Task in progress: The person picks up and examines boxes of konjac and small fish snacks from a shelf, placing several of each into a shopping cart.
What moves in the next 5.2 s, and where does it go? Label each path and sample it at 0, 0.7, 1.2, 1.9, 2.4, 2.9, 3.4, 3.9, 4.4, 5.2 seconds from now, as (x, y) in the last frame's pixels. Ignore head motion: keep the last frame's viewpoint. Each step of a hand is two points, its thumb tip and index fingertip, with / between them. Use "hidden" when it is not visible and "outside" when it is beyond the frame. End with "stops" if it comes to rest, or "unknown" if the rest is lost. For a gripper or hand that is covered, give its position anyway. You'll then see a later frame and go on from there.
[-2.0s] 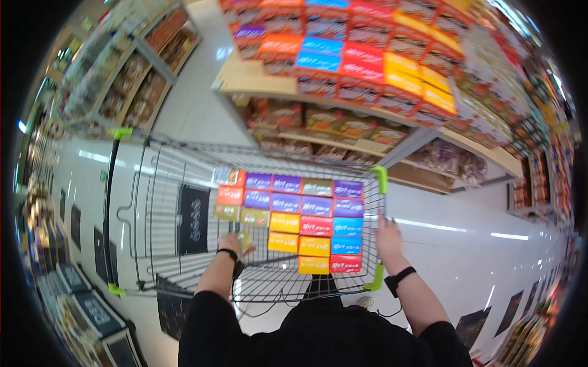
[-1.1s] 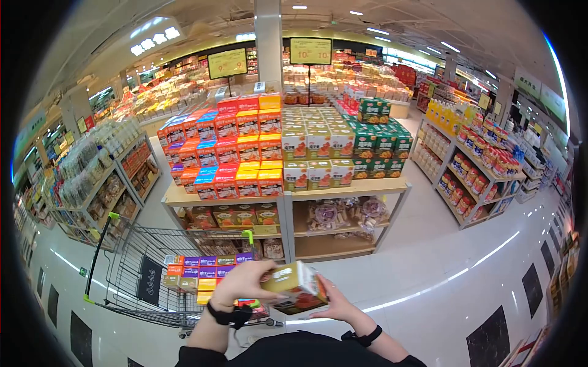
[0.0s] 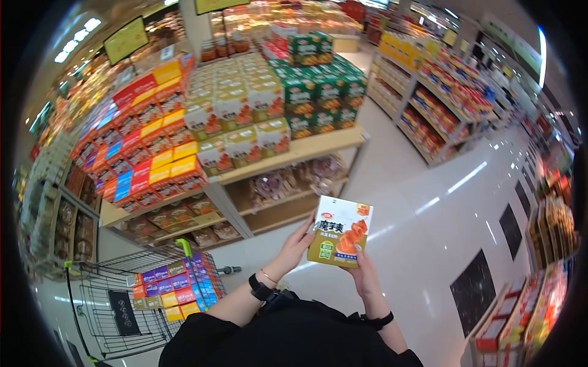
olive and white konjac snack box: (340, 232) (301, 154) (300, 147) (279, 162) (223, 143) (212, 133) (205, 137) (210, 147) stops
left hand: (313, 233)/(312, 212) (279, 148)/(275, 139) (296, 138)/(283, 132) (274, 152)/(261, 133) (201, 143)/(192, 121) (200, 149)/(188, 137) (210, 153)/(189, 143) (214, 185)/(194, 180) (242, 266)/(232, 268) outside
right hand: (359, 249)/(349, 242) (324, 152)/(319, 148) (329, 139)/(319, 132) (293, 150)/(285, 129) (229, 131)/(225, 109) (219, 131)/(223, 110) (225, 135)/(221, 115) (272, 133)/(265, 129) (266, 196)/(255, 196) (215, 352)/(205, 353)

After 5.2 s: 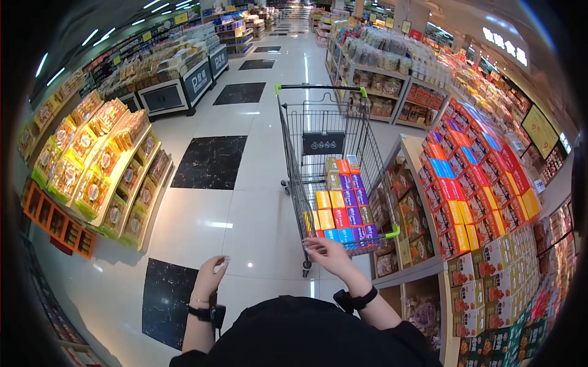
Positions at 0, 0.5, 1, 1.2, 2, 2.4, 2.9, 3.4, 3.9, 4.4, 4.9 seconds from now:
olive and white konjac snack box: (331, 165) (331, 165) (331, 165) (333, 162) (331, 164) (326, 151) (335, 114) (311, 154) (331, 242) outside outside
olive and white konjac snack box: (334, 181) (334, 181) (334, 181) (333, 180) (331, 177) (325, 164) (324, 138) (279, 190) (266, 239) (308, 318) outside
left hand: (226, 266)/(224, 257) (198, 266)/(197, 261) (204, 216)/(204, 215) (200, 225)/(198, 225) (205, 221)/(202, 226) (214, 207)/(211, 210) (251, 155)/(253, 154) (269, 170)/(289, 163) (258, 223)/(271, 217) (285, 303)/(299, 295) outside
right hand: (310, 252)/(308, 240) (304, 140)/(300, 138) (330, 159)/(345, 161) (326, 167)/(341, 166) (328, 171)/(340, 165) (324, 155)/(336, 152) (339, 123)/(354, 119) (305, 167)/(323, 171) (318, 266)/(342, 276) outside outside

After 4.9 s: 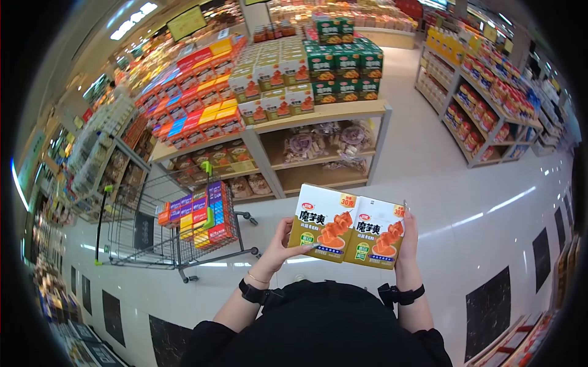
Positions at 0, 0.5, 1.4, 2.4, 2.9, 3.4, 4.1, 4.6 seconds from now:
olive and white konjac snack box: (377, 233) (390, 233) (416, 209) (342, 154) (296, 124) (282, 79) (277, 81) (271, 84)
olive and white konjac snack box: (322, 223) (334, 217) (232, 223) (218, 168) (232, 152) (223, 136) (237, 139) (244, 131)
left hand: (306, 244)/(300, 219) (309, 200)/(317, 207) (242, 222)/(258, 223) (216, 168)/(231, 162) (214, 149)/(221, 147) (206, 134)/(212, 133) (219, 136)/(222, 135) (224, 128)/(228, 126)
right hand: (408, 211)/(399, 212) (425, 214)/(416, 215) (425, 197)/(404, 186) (364, 137)/(355, 139) (299, 128)/(303, 110) (288, 76)/(291, 60) (289, 80)/(292, 72) (286, 81)/(285, 76)

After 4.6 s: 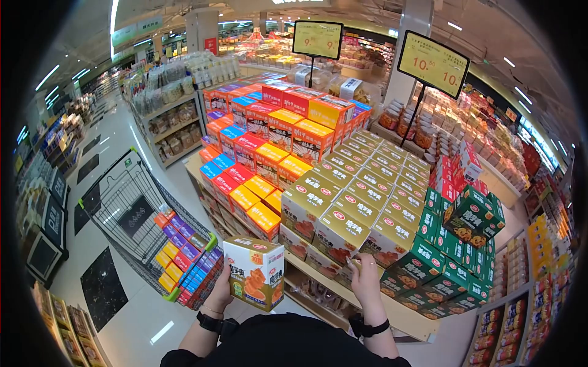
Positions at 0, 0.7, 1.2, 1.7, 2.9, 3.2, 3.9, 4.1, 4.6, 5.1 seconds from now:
olive and white konjac snack box: (254, 272) (364, 292) (378, 268) (381, 258) (371, 268) stops
left hand: (225, 263)/(238, 256) (333, 296)/(343, 265) (300, 271)/(307, 257) (280, 273)/(285, 262) (125, 324)/(124, 316) (110, 336)/(110, 330) (120, 284)/(113, 274) (135, 273)/(124, 259) (138, 270)/(133, 262) (138, 271)/(132, 263)
right hand: (353, 266)/(358, 258) (364, 316)/(386, 284) (381, 286)/(399, 257) (392, 279)/(406, 255) (197, 279)/(188, 269) (145, 280)/(134, 270) (195, 246)/(189, 226) (193, 253)/(189, 234) (152, 251)/(146, 242) (164, 285)/(155, 272)

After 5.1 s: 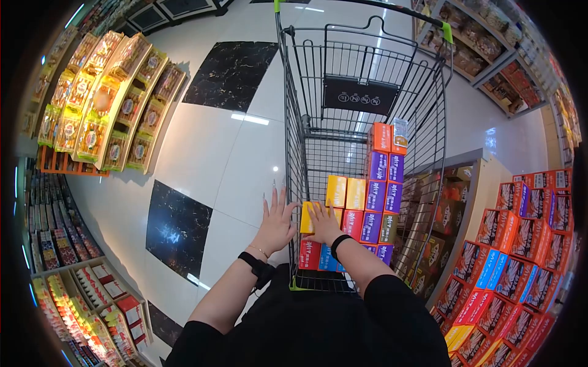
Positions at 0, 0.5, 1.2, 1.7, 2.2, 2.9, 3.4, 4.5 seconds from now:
orange fish snack box with yellow top: (309, 217) (308, 217) (340, 254) (331, 275) (320, 352) outside outside (362, 329)
left hand: (292, 225)/(296, 204) (291, 225)/(297, 204) (306, 216)/(317, 191) (281, 281)/(324, 258) (281, 363)/(321, 344) outside outside (354, 334)/(350, 347)
right hand: (303, 239)/(310, 205) (312, 228)/(306, 196) (346, 304)/(354, 250) (333, 336)/(361, 303) outside outside outside outside

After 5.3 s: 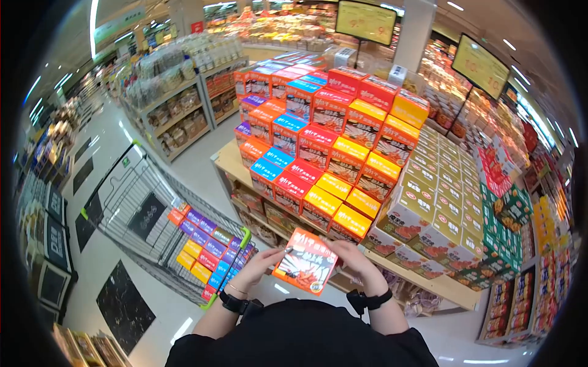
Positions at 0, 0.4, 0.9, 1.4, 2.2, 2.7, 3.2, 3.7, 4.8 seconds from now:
orange fish snack box with yellow top: (306, 261) (288, 261) (247, 263) (201, 216) (229, 163) (210, 210) (315, 160) (338, 169) hidden
left hand: (281, 253)/(287, 252) (263, 256)/(269, 253) (211, 261)/(225, 256) (145, 285)/(158, 280) (161, 269)/(175, 265) (170, 250)/(184, 250) (182, 241)/(196, 245) (175, 248)/(190, 253) (183, 290)/(175, 282)
right hand: (328, 243)/(326, 251) (300, 237)/(298, 243) (260, 251)/(257, 242) (207, 228)/(216, 204) (231, 169)/(240, 154) (218, 217)/(215, 193) (324, 173)/(331, 143) (347, 182)/(352, 161) (213, 258)/(208, 250)

